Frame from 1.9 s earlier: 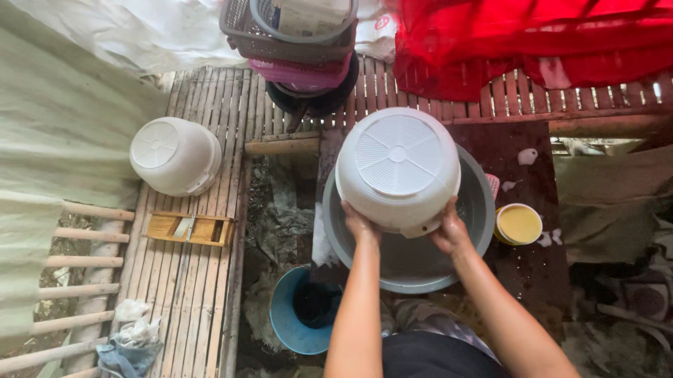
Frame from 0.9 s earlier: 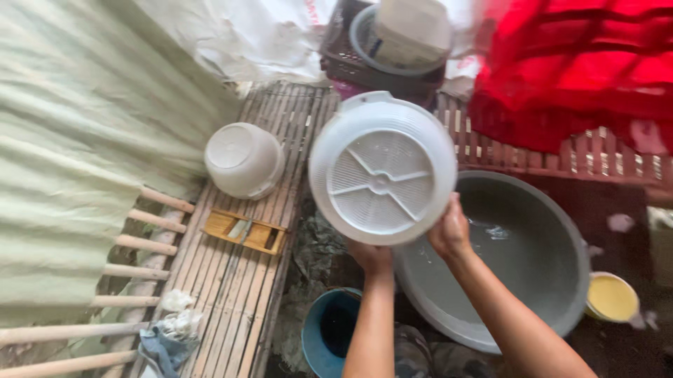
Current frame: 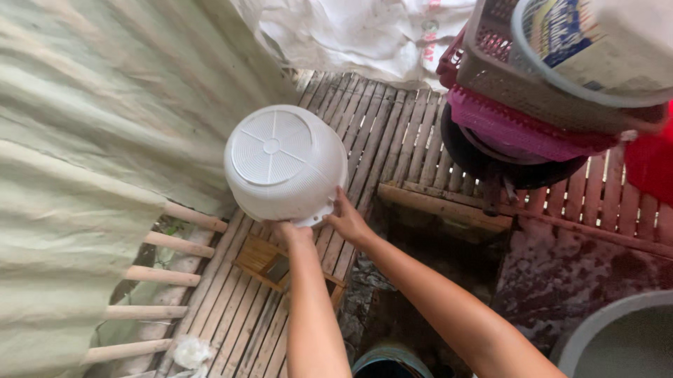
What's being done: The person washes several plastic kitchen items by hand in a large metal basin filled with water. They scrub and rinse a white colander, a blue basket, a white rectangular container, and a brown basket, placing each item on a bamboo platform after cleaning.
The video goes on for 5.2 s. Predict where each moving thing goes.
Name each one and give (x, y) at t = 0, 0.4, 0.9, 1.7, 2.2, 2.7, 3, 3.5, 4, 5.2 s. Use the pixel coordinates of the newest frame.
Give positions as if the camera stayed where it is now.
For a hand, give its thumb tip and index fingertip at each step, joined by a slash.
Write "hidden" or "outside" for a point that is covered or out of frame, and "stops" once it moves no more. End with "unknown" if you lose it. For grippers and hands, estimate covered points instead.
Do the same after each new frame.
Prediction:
white plastic colander: (285, 164) (294, 169) (298, 195) stops
round light blue basket: (584, 58) (584, 58) (584, 58) (584, 58) (584, 58) (584, 58) (545, 61) (587, 64) (620, 151) (599, 371)
white rectangular container with label: (605, 42) (605, 42) (605, 42) (605, 42) (612, 45) (627, 35) (636, 28) outside outside outside
left hand: (263, 215)/(279, 204) (273, 212)/(275, 212) (302, 238)/(299, 242) (347, 216)/(331, 195) (448, 222)/(435, 201) (516, 217)/(510, 204) (528, 213)/(526, 200) (591, 147)/(563, 130) (630, 233)/outside outside
right hand: (324, 216)/(339, 185) (321, 212)/(332, 187) (337, 226)/(347, 199) (394, 173)/(393, 152) (627, 110)/(662, 70) (641, 113)/outside (643, 94)/(642, 82) outside outside outside

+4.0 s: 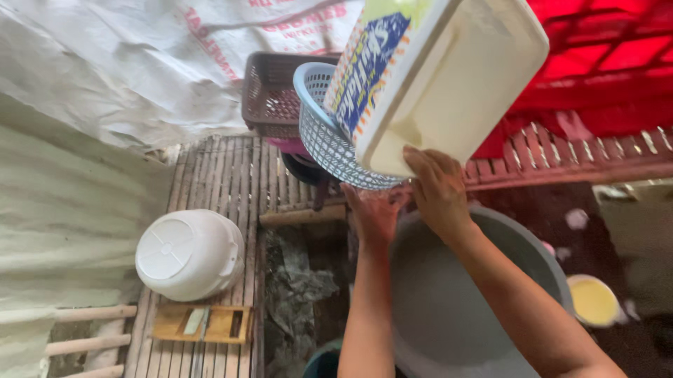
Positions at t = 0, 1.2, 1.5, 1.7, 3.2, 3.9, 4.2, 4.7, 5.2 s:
round light blue basket: (349, 134) (423, 272) (427, 276) (427, 279) (428, 257) (441, 264) (442, 288) (443, 271) (435, 271)
white rectangular container with label: (436, 79) (495, 286) (543, 264) (562, 240) (599, 212) stops
left hand: (340, 186)/(370, 160) (398, 321)/(383, 297) (409, 319)/(387, 294) (402, 319)/(384, 294) (409, 299)/(403, 302) (409, 290)/(389, 281) (399, 293)/(388, 259) (419, 297)/(406, 293) (407, 294)/(396, 262)
right hand: (414, 176)/(408, 153) (519, 356)/(499, 339) (555, 340)/(543, 324) (578, 316)/(556, 300) (441, 316)/(432, 293) (434, 313)/(428, 299) (472, 304)/(468, 295) (514, 271)/(517, 256) (487, 286)/(513, 266)

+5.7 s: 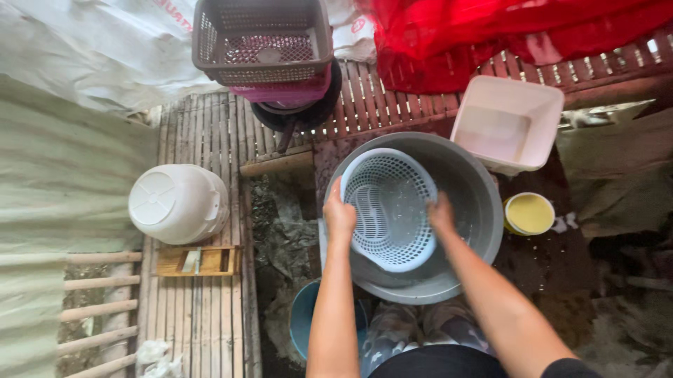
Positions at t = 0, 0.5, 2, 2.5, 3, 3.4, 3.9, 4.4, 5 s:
round light blue basket: (387, 210) (386, 209) (383, 196) (387, 201) (395, 210) (371, 195) (372, 206) (389, 211) (374, 205)
left hand: (341, 205)/(340, 175) (332, 217)/(325, 192) (378, 242)/(368, 226) (375, 242)/(379, 231) (381, 267)/(395, 256) (345, 199)/(350, 201) (333, 202)/(342, 204) (355, 207)/(357, 215) (337, 202)/(340, 208)
right hand: (427, 197)/(433, 192) (435, 188)/(432, 184) (424, 214)/(428, 191) (404, 264)/(392, 238) (424, 249)/(427, 251) (425, 178)/(426, 166) (411, 176)/(403, 186) (378, 161)/(386, 161) (398, 186)/(395, 175)

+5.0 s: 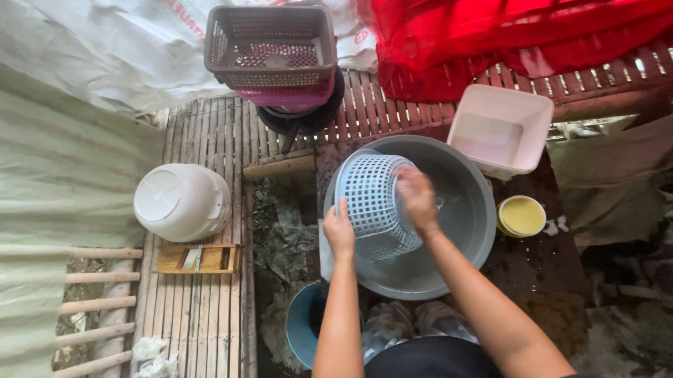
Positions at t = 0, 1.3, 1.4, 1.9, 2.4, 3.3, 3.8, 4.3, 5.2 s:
round light blue basket: (379, 205) (376, 216) (374, 216) (393, 208) (397, 206) (398, 192) (400, 194) (402, 209) (406, 201)
left hand: (342, 201)/(345, 207) (330, 213)/(329, 205) (331, 201)/(332, 204) (380, 181)/(378, 180) (359, 238)/(364, 227) (370, 232)/(358, 229) (374, 233)/(351, 227) (349, 224)/(345, 223) (350, 191)/(349, 192)
right hand: (402, 186)/(399, 175) (445, 184)/(433, 191) (431, 171)/(423, 181) (385, 168)/(387, 161) (418, 241)/(413, 228) (394, 248)/(384, 225) (392, 255)/(381, 231) (408, 233)/(406, 214) (403, 193)/(398, 191)

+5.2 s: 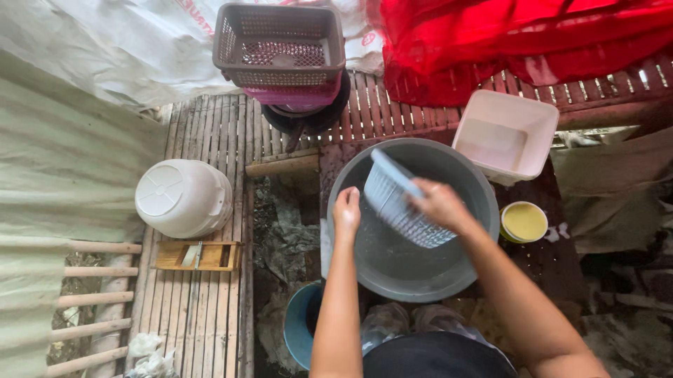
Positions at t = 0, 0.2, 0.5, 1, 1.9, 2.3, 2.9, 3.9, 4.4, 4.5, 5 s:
round light blue basket: (410, 203) (428, 175) (411, 178) (403, 191) (395, 202) (392, 203) (384, 204) (379, 215) (380, 212) (381, 213) (373, 212)
left hand: (353, 191)/(351, 192) (359, 209)/(362, 210) (349, 211)/(359, 205) (346, 214)/(356, 212) (364, 181)/(372, 191) (365, 192)/(368, 198) (359, 194)/(358, 195) (347, 203)/(348, 206) (353, 201)/(353, 204) (355, 202)/(355, 205) (336, 201)/(339, 207)
right hand: (408, 194)/(402, 192) (465, 151)/(457, 152) (484, 169)/(469, 171) (466, 183)/(455, 189) (395, 160)/(394, 152) (448, 199)/(441, 202) (369, 179)/(372, 161) (413, 193)/(411, 188) (396, 203)/(400, 202) (403, 197)/(405, 201) (433, 186)/(427, 188)

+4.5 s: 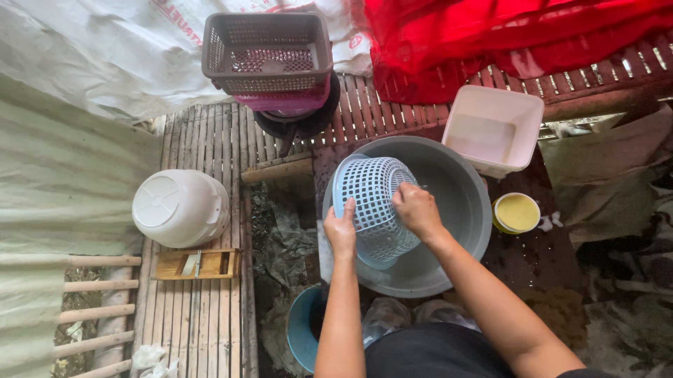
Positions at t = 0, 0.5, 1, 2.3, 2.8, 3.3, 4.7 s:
round light blue basket: (376, 210) (370, 210) (381, 214) (391, 209) (381, 215) (389, 201) (387, 216)
left hand: (350, 200)/(351, 204) (333, 200)/(336, 206) (340, 206)/(346, 213) (365, 198)/(367, 203) (335, 198)/(339, 201) (360, 197)/(360, 189) (351, 196)/(353, 200)
right hand: (398, 194)/(400, 198) (428, 182)/(422, 184) (414, 196)/(419, 180) (377, 171)/(376, 161) (438, 185)/(431, 192) (427, 166)/(419, 166) (421, 163)/(410, 171)

